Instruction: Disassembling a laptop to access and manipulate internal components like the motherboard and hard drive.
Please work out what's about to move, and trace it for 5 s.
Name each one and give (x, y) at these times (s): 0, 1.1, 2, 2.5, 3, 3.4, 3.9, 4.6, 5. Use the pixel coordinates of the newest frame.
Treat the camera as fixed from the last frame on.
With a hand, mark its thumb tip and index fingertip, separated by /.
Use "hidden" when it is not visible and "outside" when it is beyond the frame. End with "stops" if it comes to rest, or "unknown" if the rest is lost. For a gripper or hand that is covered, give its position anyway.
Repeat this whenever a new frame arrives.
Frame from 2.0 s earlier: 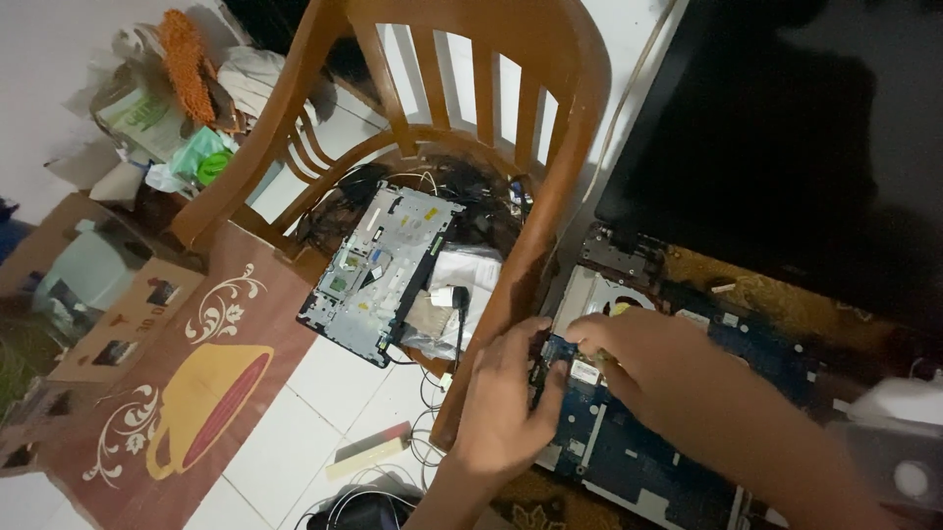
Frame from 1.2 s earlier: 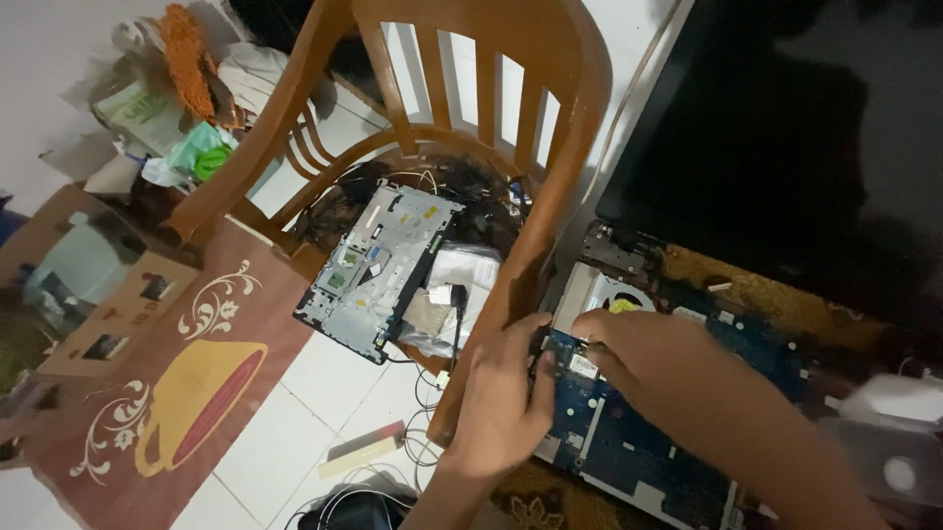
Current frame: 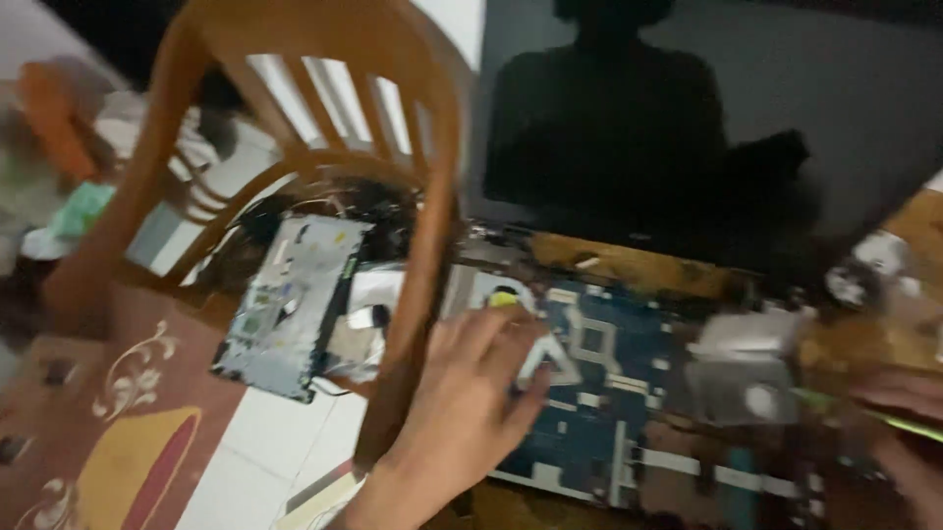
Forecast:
small green screwdriver: (872, 412) outside (549, 258) (519, 251) (517, 254) hidden hidden hidden hidden
left hand: (543, 384)/(551, 336) (781, 419)/(815, 402) (486, 314)/(460, 269) (481, 315)/(469, 300) (484, 315)/(472, 306) (491, 307)/(460, 292) stops
right hand: (854, 432)/(856, 408) (912, 472)/(938, 441) (543, 280)/(518, 252) (519, 274)/(497, 247) (514, 272)/(495, 244) (507, 264)/(534, 265) (504, 273)/(535, 268) (486, 271)/(507, 277) (513, 259)/(532, 264)

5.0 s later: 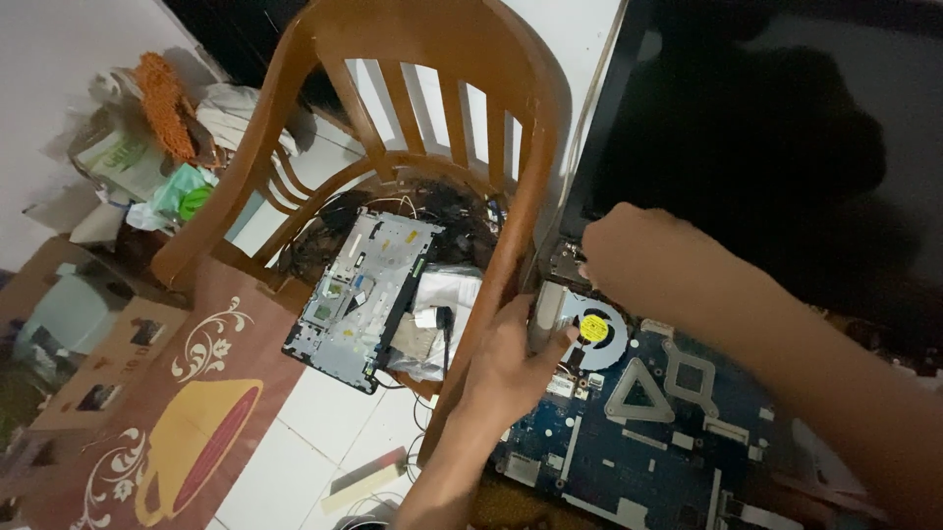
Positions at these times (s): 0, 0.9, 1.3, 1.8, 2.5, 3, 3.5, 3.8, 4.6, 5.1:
small green screwdriver: hidden hidden hidden hidden hidden (661, 295) outside outside hidden hidden
left hand: (576, 327)/(535, 300) (572, 328)/(538, 301) (573, 325)/(534, 298) (575, 320)/(561, 266) (578, 310)/(588, 275) (626, 314)/(625, 307) (910, 463)/(893, 468) (904, 429)/(936, 437) (558, 347)/(567, 307) (563, 351)/(569, 310)
right hand: (605, 278)/(624, 285) (600, 283)/(612, 294) (600, 286)/(610, 292) (597, 282)/(603, 288) (606, 286)/(605, 276) (674, 311)/(674, 307) unknown

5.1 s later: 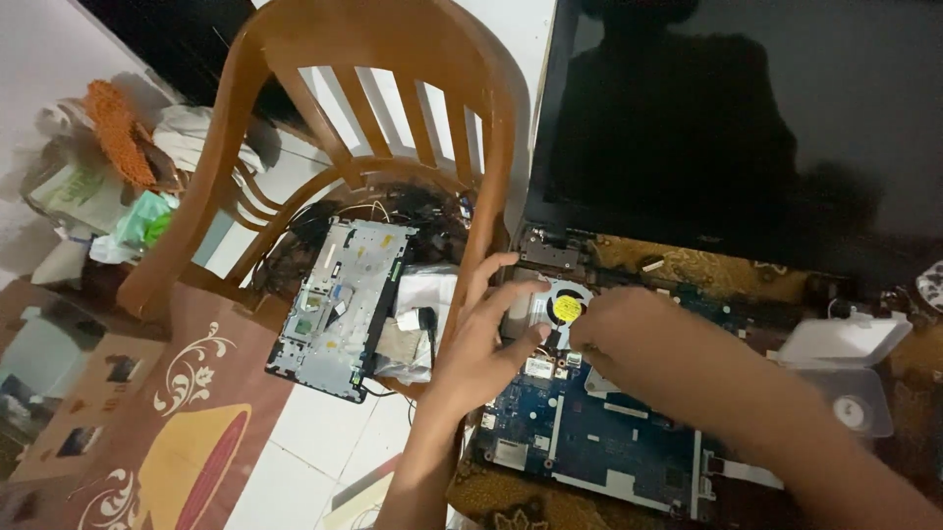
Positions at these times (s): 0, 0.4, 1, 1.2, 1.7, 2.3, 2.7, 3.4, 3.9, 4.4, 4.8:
right hand: (591, 361)/(598, 375) (581, 375)/(595, 380) (605, 372)/(592, 362) (604, 382)/(593, 369) (575, 351)/(568, 355) (585, 360)/(568, 355) (611, 358)/(600, 354) (607, 355)/(584, 349) (607, 356)/(586, 350) (580, 357)/(585, 353) (590, 361)/(575, 350)

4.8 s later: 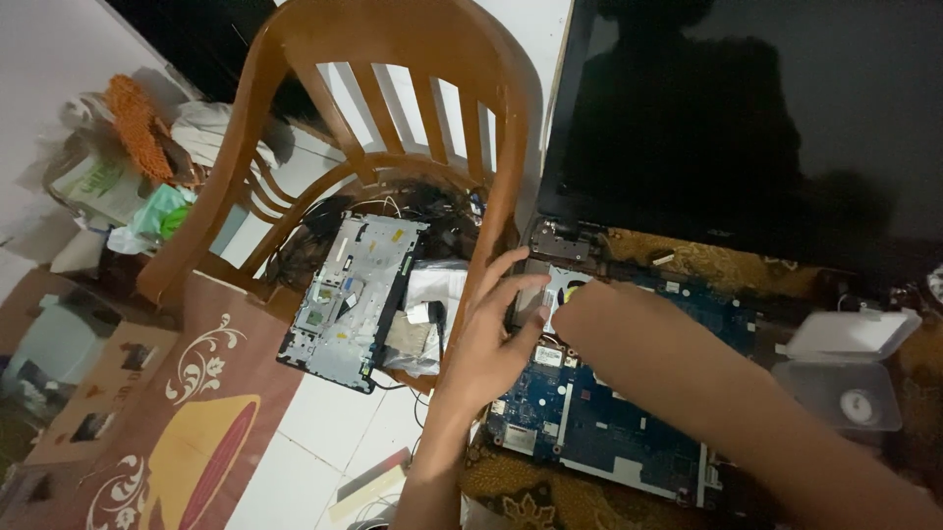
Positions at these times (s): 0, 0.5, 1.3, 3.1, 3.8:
small green screwdriver: hidden hidden (743, 354) hidden (640, 474)
left hand: (543, 317)/(549, 286) (542, 317)/(549, 287) (664, 394)/(668, 336) (589, 373)/(605, 352) (568, 380)/(571, 373)
right hand: (600, 357)/(586, 345) (609, 359)/(590, 345) (755, 374)/(749, 362) unknown

